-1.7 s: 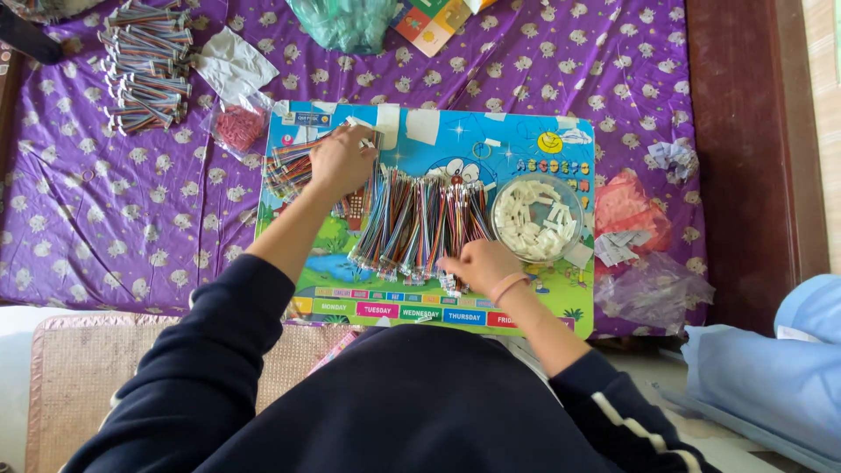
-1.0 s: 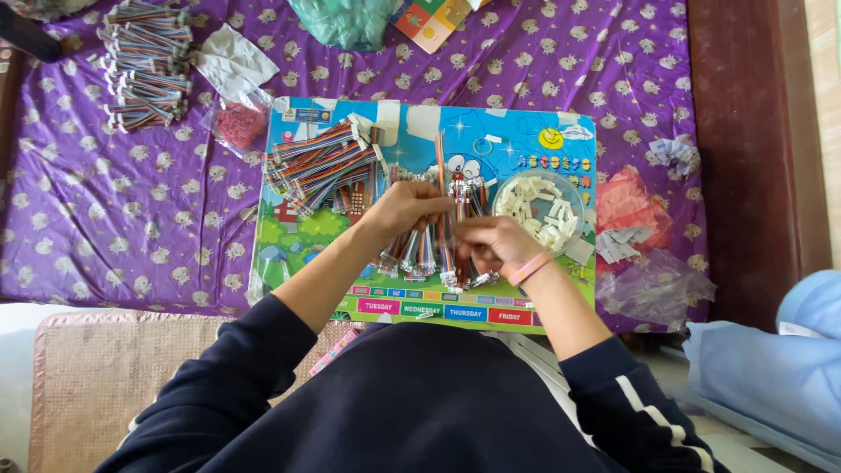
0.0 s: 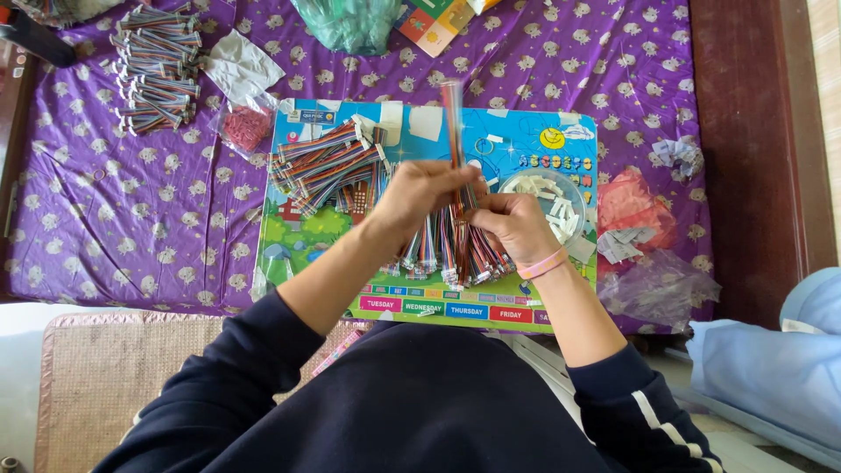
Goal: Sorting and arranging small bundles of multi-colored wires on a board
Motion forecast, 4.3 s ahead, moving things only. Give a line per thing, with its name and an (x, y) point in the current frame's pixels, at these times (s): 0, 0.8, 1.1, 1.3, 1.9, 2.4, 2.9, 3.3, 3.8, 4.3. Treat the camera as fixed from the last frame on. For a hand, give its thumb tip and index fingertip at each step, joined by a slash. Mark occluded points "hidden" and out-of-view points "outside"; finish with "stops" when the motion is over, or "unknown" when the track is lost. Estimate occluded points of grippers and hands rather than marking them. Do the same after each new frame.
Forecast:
multi-colored wire bundle: (457, 147) (448, 227) (443, 231) (445, 230) (420, 223) (421, 224) (409, 217) stops
small white plastic connector: hidden hidden hidden hidden (501, 215) (490, 208) (480, 201) (476, 204) stops
left hand: (474, 170)/(481, 178) (480, 182)/(478, 191) (477, 190)/(473, 197) (481, 189)/(478, 198) (465, 199)/(472, 199) (467, 204)/(471, 206) (458, 210)/(462, 211) (458, 214)/(464, 213) (453, 216)/(457, 215) (454, 214)/(456, 216)
right hand: (465, 214)/(468, 218) (480, 157)/(477, 175) (473, 151)/(489, 194) (473, 157)/(473, 173) (476, 188)/(467, 171) (482, 186)/(472, 189) (485, 200)/(478, 191) (484, 204)/(474, 194) (480, 204)/(471, 196) (477, 206)/(469, 193)

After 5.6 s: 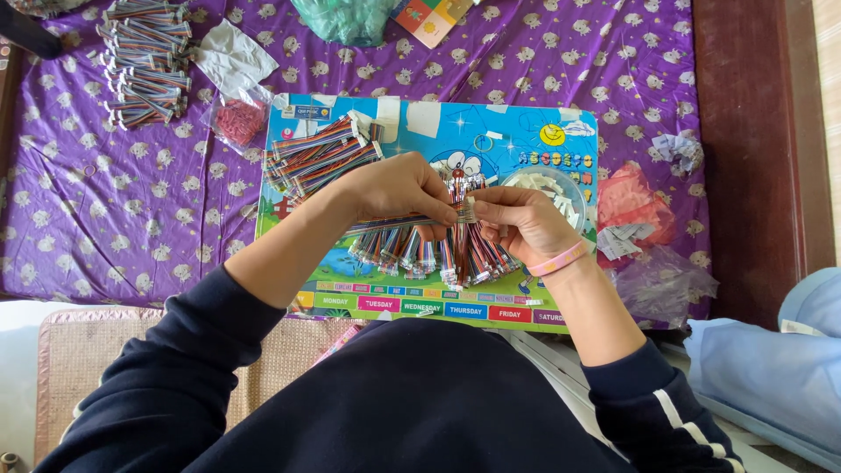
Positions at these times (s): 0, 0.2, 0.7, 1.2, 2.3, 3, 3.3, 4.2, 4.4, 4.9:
multi-colored wire bundle: (405, 221) (402, 222) (400, 224) (400, 225) (403, 221) (410, 222) (410, 224) (401, 222) (403, 219) (337, 183)
small white plastic connector: (470, 209) (468, 211) (465, 211) (464, 213) (465, 210) (471, 213) (469, 215) (461, 208) (461, 206) (386, 151)
left hand: (456, 222)/(458, 222) (454, 219)/(456, 221) (453, 220)/(454, 224) (454, 213)/(458, 227) (450, 202)/(438, 218) (459, 204)/(458, 225) (458, 209)/(455, 233) (453, 202)/(437, 219) (450, 205)/(435, 220) (386, 160)/(386, 163)
right hand: (475, 210)/(470, 196) (471, 213)/(466, 204) (470, 210)/(469, 204) (467, 215)/(467, 209) (464, 210)/(465, 205) (471, 210)/(470, 204) (465, 214)/(467, 208) (464, 203)/(467, 199) (461, 203)/(463, 201) (460, 220)/(462, 234)

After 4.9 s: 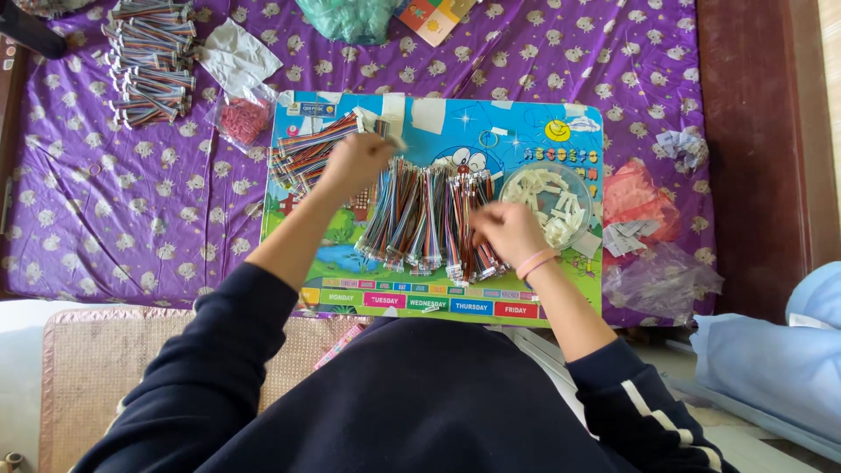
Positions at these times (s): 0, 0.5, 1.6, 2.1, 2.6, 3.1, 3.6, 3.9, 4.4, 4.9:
multi-colored wire bundle: hidden (456, 225) (459, 148) (454, 153) (447, 230) (444, 233) (431, 214) (431, 213) (423, 206) (414, 205)
small white plastic connector: (393, 145) (375, 155) (375, 155) hidden hidden hidden hidden hidden hidden hidden
small white plastic connector: hidden hidden hidden hidden hidden hidden (499, 202) (495, 199) (489, 196) (482, 192)
left hand: (392, 155)/(392, 158) (458, 228)/(450, 245) (480, 177)/(487, 186) (442, 83)/(454, 89) (488, 187)/(486, 193) (478, 188)/(475, 194) (473, 175)/(474, 183) (483, 191)/(485, 193) (477, 194)/(481, 195) (465, 206)/(467, 208)
right hand: (467, 214)/(469, 229) (466, 241)/(469, 261) (475, 213)/(477, 233) (468, 214)/(468, 235) (490, 158)/(490, 177) (485, 154)/(497, 190) (504, 168)/(487, 155) (487, 183)/(482, 161) (487, 185)/(477, 176) (494, 191)/(483, 183)

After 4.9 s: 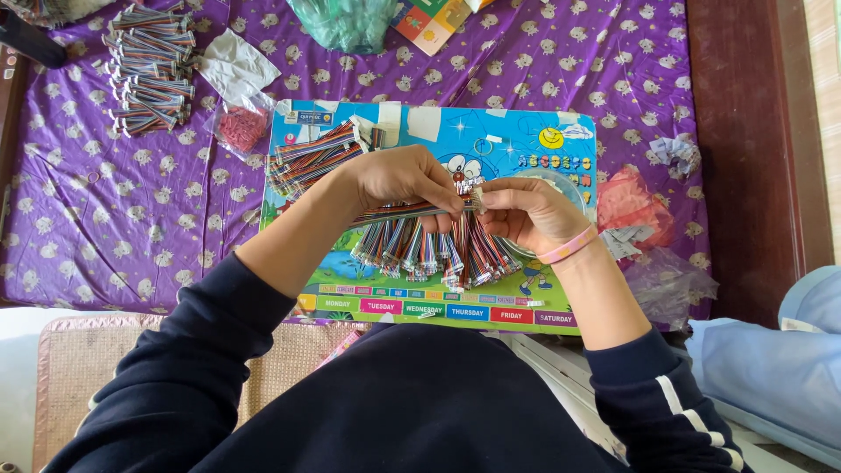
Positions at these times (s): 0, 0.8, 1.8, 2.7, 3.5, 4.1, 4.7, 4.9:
left hand: (459, 213)/(462, 215) (458, 213)/(458, 217) (459, 217)/(457, 219) (463, 212)/(462, 220) (456, 188)/(464, 195) (453, 190)/(461, 199) (460, 192)/(466, 203) (457, 202)/(463, 211)

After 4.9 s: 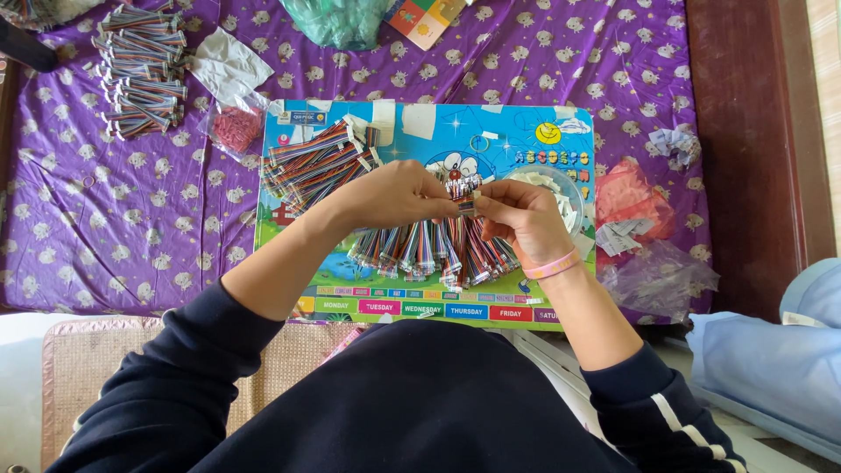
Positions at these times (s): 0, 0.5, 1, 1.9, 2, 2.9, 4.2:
multi-colored wire bundle: (410, 215) (409, 217) (410, 213) (329, 187) (329, 187) hidden hidden
multi-colored wire bundle: hidden hidden hidden (428, 215) (428, 215) (441, 170) (429, 175)
small white plastic connector: (474, 202) (471, 203) (469, 198) (364, 168) (364, 168) hidden hidden
left hand: (452, 204)/(458, 213) (456, 198)/(464, 209) (461, 197)/(449, 213) (429, 268)/(432, 243) (431, 262)/(433, 251) (418, 146)/(423, 116) (419, 111)/(430, 113)
right hand: (478, 199)/(477, 198) (473, 201)/(474, 199) (471, 195)/(472, 191) (512, 206)/(515, 196) (514, 202)/(516, 193) (489, 177)/(478, 180) (447, 226)/(452, 231)

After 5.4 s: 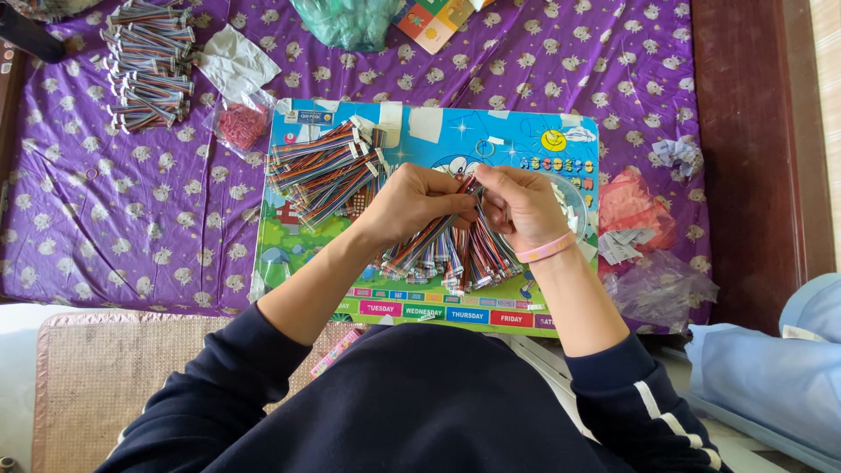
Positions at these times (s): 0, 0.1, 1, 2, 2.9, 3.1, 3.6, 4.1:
right hand: (479, 170)/(486, 194) (482, 168)/(494, 197) (473, 171)/(480, 189) (472, 166)/(469, 194) (479, 167)/(496, 211) (477, 169)/(496, 212) (455, 158)/(463, 190) (466, 160)/(481, 207)

